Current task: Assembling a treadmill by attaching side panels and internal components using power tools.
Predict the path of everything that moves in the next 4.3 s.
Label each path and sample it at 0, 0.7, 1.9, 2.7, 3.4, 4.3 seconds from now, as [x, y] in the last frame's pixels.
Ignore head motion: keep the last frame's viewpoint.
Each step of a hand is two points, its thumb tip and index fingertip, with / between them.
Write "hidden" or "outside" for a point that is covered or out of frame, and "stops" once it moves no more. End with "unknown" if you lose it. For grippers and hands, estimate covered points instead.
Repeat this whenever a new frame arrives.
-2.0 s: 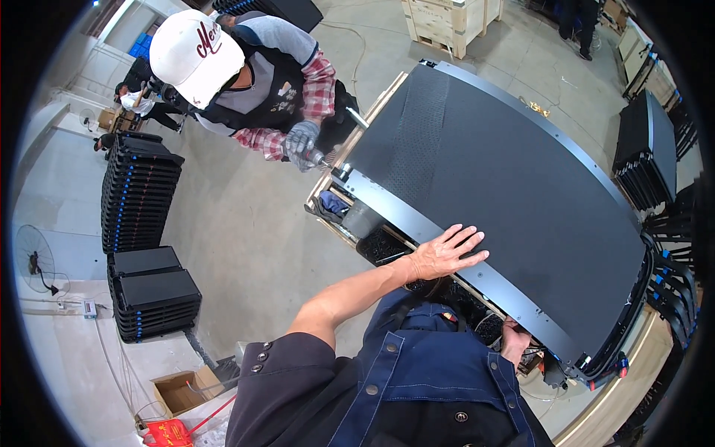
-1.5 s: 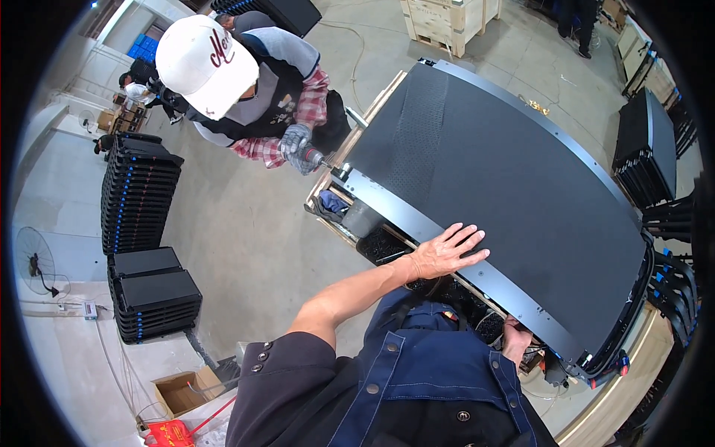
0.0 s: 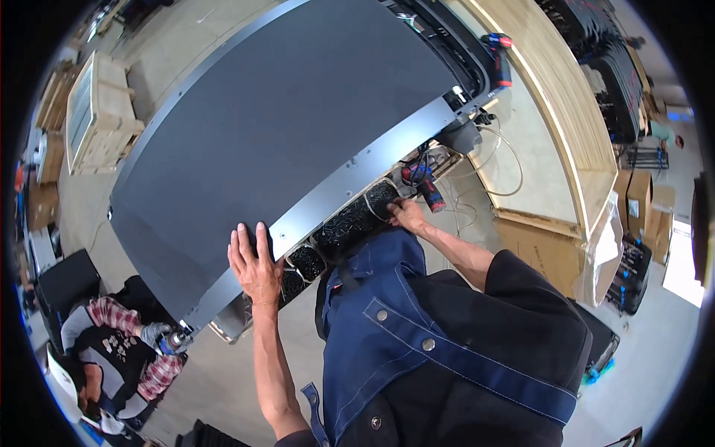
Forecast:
left hand: [277, 257]/[260, 224] [276, 257]/[260, 228] [318, 369]/[319, 367] [245, 392]/[250, 389] [165, 336]/[167, 338] [150, 292]/[154, 294]
right hand: [387, 207]/[387, 209] [359, 182]/[362, 177] [266, 332]/[269, 328] [182, 333]/[185, 328] [159, 304]/[163, 300] [146, 249]/[150, 241]

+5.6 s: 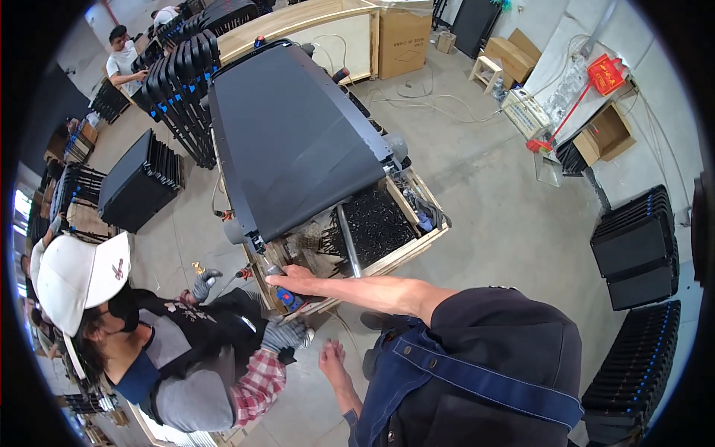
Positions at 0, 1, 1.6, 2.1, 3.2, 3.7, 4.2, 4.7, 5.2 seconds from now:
blue and red cordless drill with short bit: [288, 296] [272, 299] [272, 308] [318, 316] [419, 267] [395, 256] [379, 252] stops
left hand: [327, 344]/[329, 340] [280, 320]/[267, 315] [271, 309]/[272, 310] [264, 257]/[280, 257] [373, 216]/[376, 217] [386, 208]/[392, 216] [377, 262]/[383, 262] [333, 239]/[347, 233] [345, 217]/[346, 223]
right hand: [268, 280]/[283, 277] [288, 330]/[281, 319] [281, 300]/[278, 296] [314, 315]/[323, 303] [393, 267]/[399, 262] [378, 251]/[377, 254] [417, 286]/[415, 287] [508, 230]/[506, 232] [478, 170]/[479, 174]

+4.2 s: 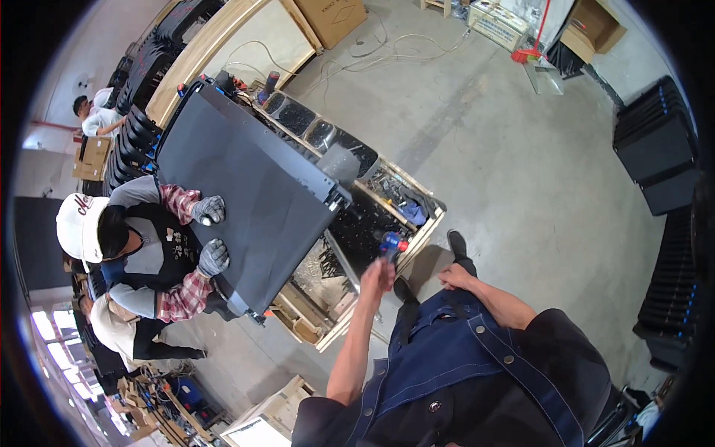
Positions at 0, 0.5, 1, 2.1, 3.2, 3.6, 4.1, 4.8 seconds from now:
blue and red cordless drill with long bit: [182, 89] [182, 89] [182, 89] [199, 85] [279, 69] [332, 153] [328, 212] [224, 323]
left hand: [378, 262]/[388, 260] [317, 250]/[337, 239] [326, 225]/[335, 230] [403, 93]/[420, 99] outside unknown
right hand: [438, 276]/[438, 277] [525, 187]/[524, 190] [473, 132]/[476, 136] [222, 91]/[219, 89] [291, 79]/[282, 100] [353, 165]/[345, 188] [352, 237]/[344, 236] [279, 303]/[280, 296]

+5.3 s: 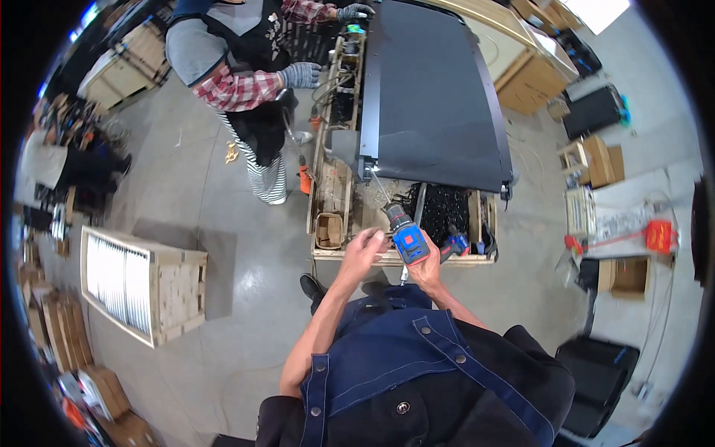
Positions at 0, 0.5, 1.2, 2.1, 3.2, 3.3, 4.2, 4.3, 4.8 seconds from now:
blue and red cordless drill with long bit: [409, 241] [399, 255] [391, 245] [381, 236] [371, 237] [374, 234] [344, 221] [340, 218] [350, 229]
left hand: [379, 232]/[380, 231] [387, 230]/[388, 239] [381, 221]/[381, 225] [380, 205]/[382, 217] [376, 195]/[373, 198] [381, 199]/[377, 200] [363, 189]/[361, 196] [362, 187]/[361, 195] [368, 202]/[364, 202]
right hand: [400, 246]/[409, 226] [393, 261]/[406, 239] [386, 253]/[402, 224] [358, 241]/[364, 233] [348, 235]/[354, 228] [351, 232]/[356, 225] [322, 214]/[326, 212] [322, 211]/[326, 210] [325, 224]/[330, 219]

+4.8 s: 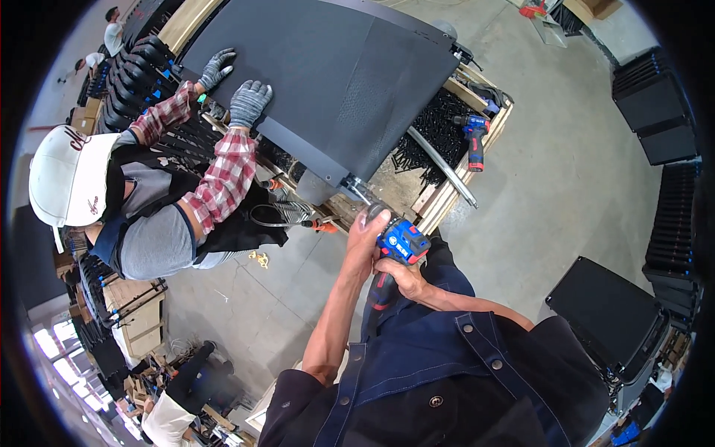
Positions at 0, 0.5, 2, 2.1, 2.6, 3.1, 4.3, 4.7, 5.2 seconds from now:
blue and red cordless drill with long bit: [399, 245] [399, 238] [385, 256] [385, 256] [383, 255] [388, 245] [531, 138] [520, 124] [530, 115]
left hand: [386, 214]/[382, 209] [405, 281]/[374, 265] [371, 291]/[358, 269] [374, 289]/[362, 266] [372, 288]/[360, 265] [380, 285]/[363, 268] [537, 125]/[503, 115] [519, 105]/[486, 103] [531, 95]/[493, 94]
right hand: [380, 265]/[378, 257] [382, 258]/[372, 241] [358, 270]/[358, 260] [359, 272]/[359, 259] [358, 270]/[360, 266] [366, 260]/[363, 261] [528, 154]/[528, 119] [523, 134]/[516, 101] [531, 127]/[523, 95]

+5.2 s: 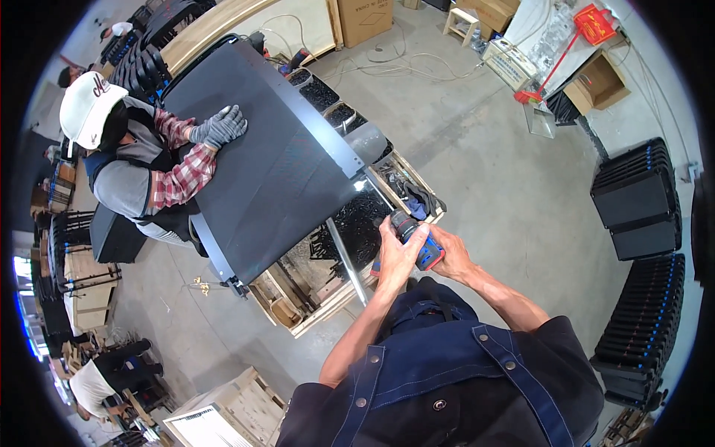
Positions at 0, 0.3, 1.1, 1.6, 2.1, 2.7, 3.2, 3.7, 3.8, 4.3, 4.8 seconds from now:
blue and red cordless drill with long bit: [422, 246] [422, 244] [399, 220] [399, 210] [398, 214] [393, 215] [395, 215] [409, 205] [408, 204] [402, 209] [413, 204]
left hand: [424, 228]/[393, 216] [419, 225]/[388, 214] [386, 217]/[383, 213] [406, 202]/[383, 207] [394, 205]/[384, 206] [398, 211]/[383, 207] [403, 214]/[380, 210] [412, 199]/[391, 200] [416, 203]/[390, 203] [412, 210]/[383, 205] [420, 201]/[398, 204]
right hand: [421, 258]/[420, 224] [424, 255]/[418, 220] [407, 218]/[400, 198] [416, 224]/[402, 192] [421, 211]/[400, 191] [422, 215]/[395, 187] [412, 233]/[395, 200] [437, 205]/[408, 186] [428, 210]/[406, 189] [417, 222]/[402, 193] [439, 214]/[411, 187]

